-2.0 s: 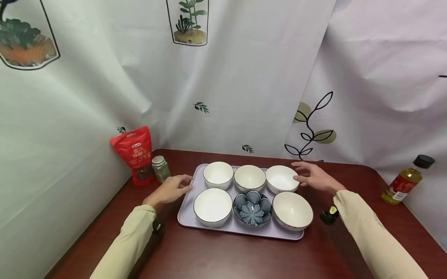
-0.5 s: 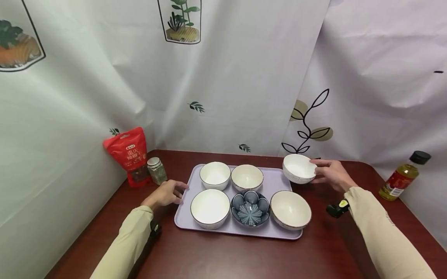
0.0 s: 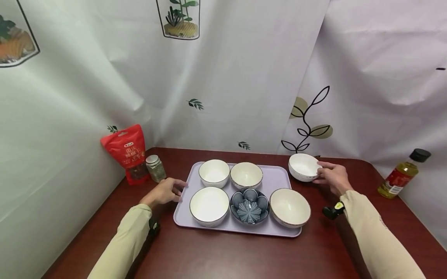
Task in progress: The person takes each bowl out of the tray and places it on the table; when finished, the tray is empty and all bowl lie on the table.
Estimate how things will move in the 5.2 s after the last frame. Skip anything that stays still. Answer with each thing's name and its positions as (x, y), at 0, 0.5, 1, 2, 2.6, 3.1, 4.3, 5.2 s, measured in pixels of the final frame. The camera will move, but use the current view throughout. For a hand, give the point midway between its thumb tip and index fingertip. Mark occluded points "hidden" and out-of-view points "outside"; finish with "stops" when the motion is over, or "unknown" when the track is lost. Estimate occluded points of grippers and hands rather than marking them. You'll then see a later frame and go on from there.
cream bowl with brown rim: (290, 208) (290, 208) (290, 208) (289, 209) (296, 205) (332, 187) (338, 168) (337, 167)
right hand: (318, 168) (317, 168) (315, 168) (298, 209) (306, 206) (341, 190) (348, 172) (347, 170)

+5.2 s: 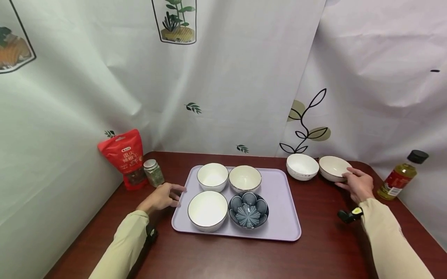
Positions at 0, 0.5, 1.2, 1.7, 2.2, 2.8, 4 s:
blue flower-patterned bowl: (248, 211) (248, 211) (248, 211) (248, 211) (248, 211) (248, 211) (281, 202)
right hand: (346, 172) (339, 172) (279, 192) (261, 201) (254, 206) (254, 210) (289, 203)

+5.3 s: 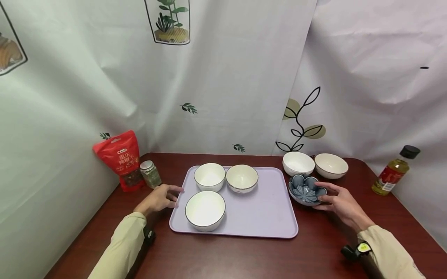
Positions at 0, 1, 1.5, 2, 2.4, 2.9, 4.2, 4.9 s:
cream patterned bowl with dark rim: (242, 178) (242, 178) (242, 178) (242, 178) (242, 179) (242, 180) (307, 178) (344, 179)
right hand: (315, 192) (316, 187) (305, 173) (255, 176) (248, 177) (248, 177) (318, 175) (355, 178)

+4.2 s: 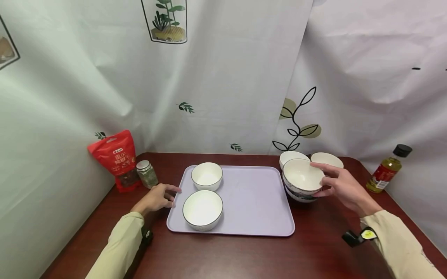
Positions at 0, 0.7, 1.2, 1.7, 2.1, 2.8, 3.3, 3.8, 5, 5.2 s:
cream patterned bowl with dark rim: (303, 177) (339, 178) (346, 182) (342, 188) stops
large white bowl with black rim: (203, 210) (203, 210) (203, 210) (203, 210) (203, 210) (203, 210) (203, 210) (203, 210) (216, 207) (225, 207)
right hand: (314, 174) (350, 177) (358, 184) (352, 188) (352, 190) (338, 180) (285, 183) (219, 205) (224, 202) (234, 202)

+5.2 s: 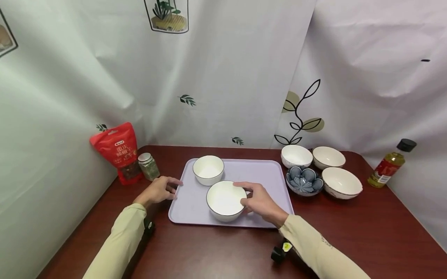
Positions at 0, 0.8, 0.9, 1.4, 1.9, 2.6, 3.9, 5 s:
large white bowl with black rim: (226, 201) (285, 207) (293, 208) (323, 215) stops
right hand: (235, 196) (296, 204) (304, 205) (333, 214) (330, 216) (333, 205) (228, 163) (215, 167)

